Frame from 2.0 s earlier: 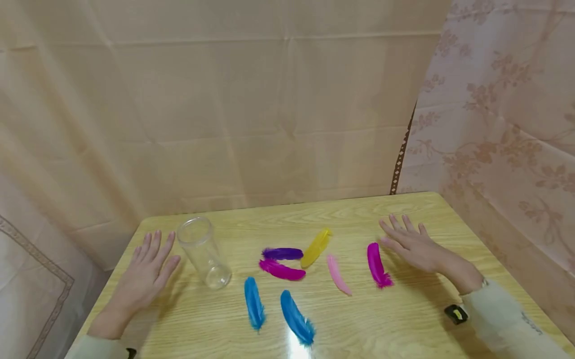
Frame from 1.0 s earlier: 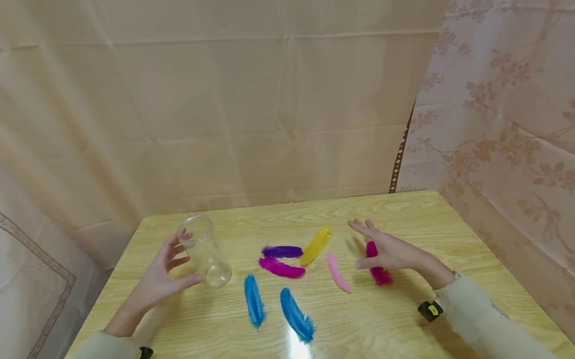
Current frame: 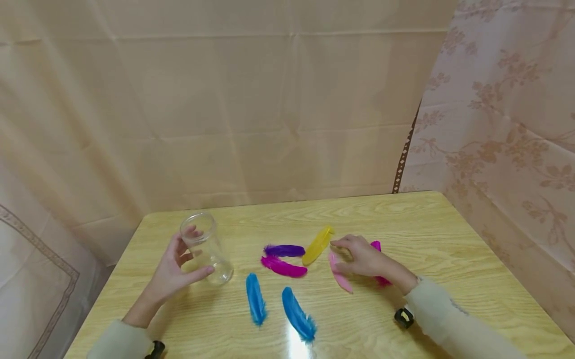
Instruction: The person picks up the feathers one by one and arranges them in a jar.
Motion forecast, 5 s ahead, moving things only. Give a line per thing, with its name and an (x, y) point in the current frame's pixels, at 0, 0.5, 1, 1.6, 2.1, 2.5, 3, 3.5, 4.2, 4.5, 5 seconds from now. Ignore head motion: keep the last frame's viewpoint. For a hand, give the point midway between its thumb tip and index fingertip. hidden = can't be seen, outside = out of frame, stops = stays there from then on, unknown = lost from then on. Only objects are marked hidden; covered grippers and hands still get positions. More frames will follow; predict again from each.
clear glass jar: (207, 249) (207, 249) (205, 259) (204, 265) stops
light pink feather: (339, 274) (339, 274) (339, 275) (338, 272) (336, 267) (331, 264) (325, 264) (317, 264) (302, 258) (295, 257) (286, 256)
left hand: (204, 248) (207, 247) (211, 257) (211, 266) stops
right hand: (332, 255) (331, 258) (330, 259) (329, 256) (328, 252) (324, 248) (320, 248) (311, 247) (297, 244) (289, 240) (280, 240)

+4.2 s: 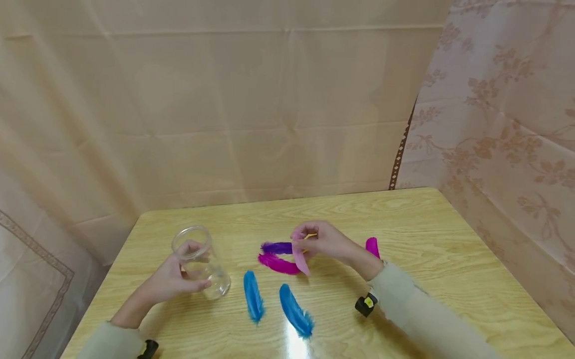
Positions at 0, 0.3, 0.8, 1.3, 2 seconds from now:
light pink feather: (299, 255) (292, 254) (283, 253) (270, 251) (245, 248)
right hand: (294, 241) (286, 237) (277, 237) (263, 236) (237, 233)

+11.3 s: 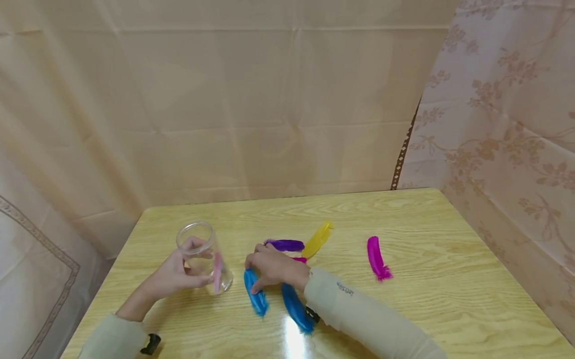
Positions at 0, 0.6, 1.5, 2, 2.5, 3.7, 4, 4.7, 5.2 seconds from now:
blue feather: (255, 292) (254, 290) (257, 291) (252, 285) (249, 278) (246, 265) (241, 259) (228, 247) (219, 238)
right hand: (249, 282) (250, 277) (249, 270) (242, 262) (240, 256) (236, 243) (231, 237) (220, 221) (210, 212)

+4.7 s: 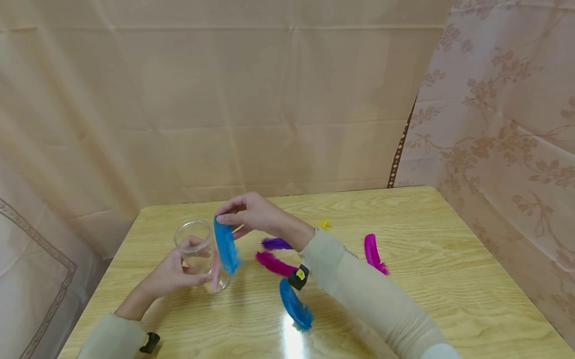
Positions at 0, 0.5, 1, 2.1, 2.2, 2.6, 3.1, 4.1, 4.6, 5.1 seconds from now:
blue feather: (226, 245) (217, 238) (202, 221) (190, 218) (189, 218) (191, 222) (190, 226) (192, 231) (192, 232) (205, 272)
right hand: (218, 220) (207, 211) (198, 192) (182, 191) (182, 192) (183, 197) (182, 201) stops

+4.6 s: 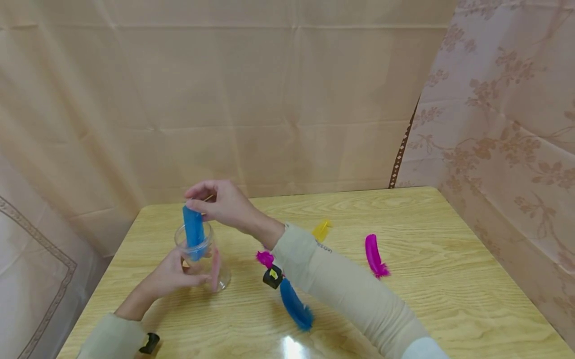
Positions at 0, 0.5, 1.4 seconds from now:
blue feather: (195, 232) (208, 272) (208, 272)
right hand: (187, 203) (188, 203) (201, 200)

